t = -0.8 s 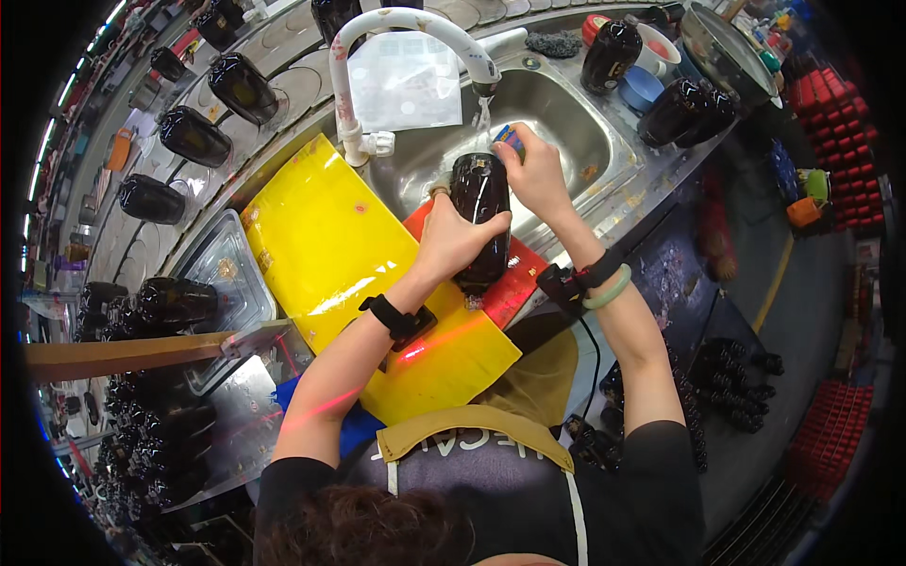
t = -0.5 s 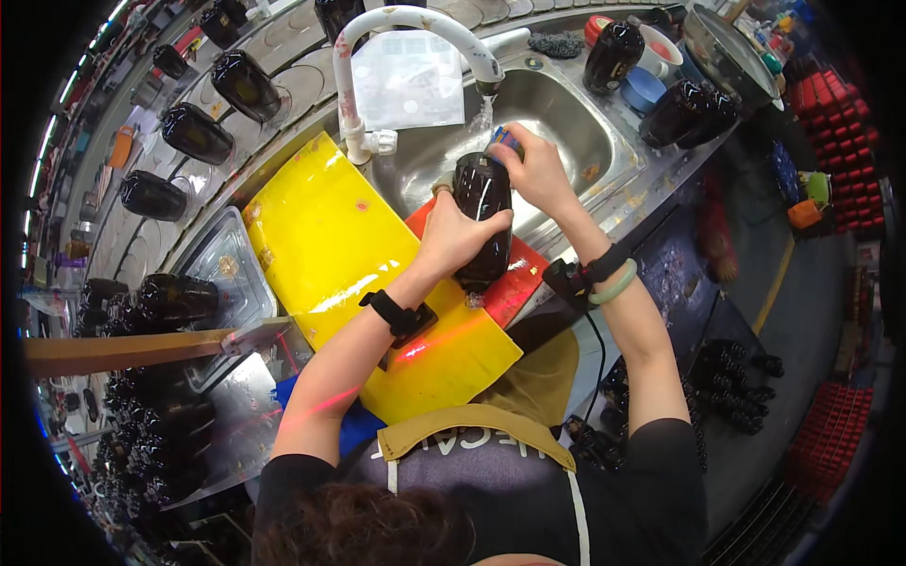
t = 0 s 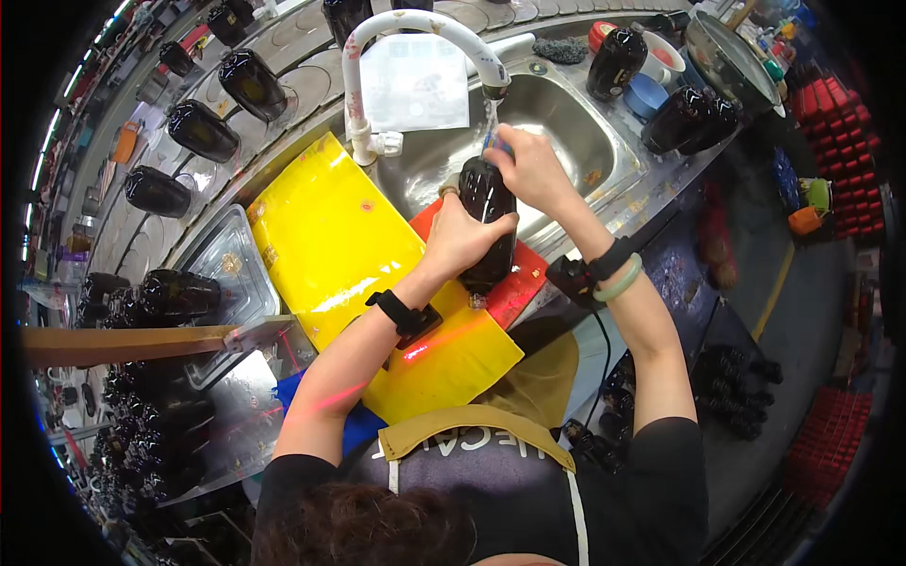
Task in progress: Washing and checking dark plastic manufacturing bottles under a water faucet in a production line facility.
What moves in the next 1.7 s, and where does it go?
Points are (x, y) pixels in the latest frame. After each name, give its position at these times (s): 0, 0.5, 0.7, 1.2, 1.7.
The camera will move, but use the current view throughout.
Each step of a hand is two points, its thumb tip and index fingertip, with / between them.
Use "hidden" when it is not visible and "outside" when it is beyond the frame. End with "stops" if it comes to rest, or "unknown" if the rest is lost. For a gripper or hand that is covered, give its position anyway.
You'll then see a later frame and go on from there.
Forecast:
glossy black bottle: (487, 224) (487, 224) (488, 227) (476, 214) (506, 196)
left hand: (512, 221)/(464, 203) (512, 221)/(465, 205) (511, 223)/(463, 207) (495, 213)/(468, 201) (532, 186)/(500, 163)
right hand: (490, 150)/(498, 144) (488, 151)/(495, 144) (485, 155)/(492, 146) (476, 144)/(480, 133) (496, 136)/(500, 126)

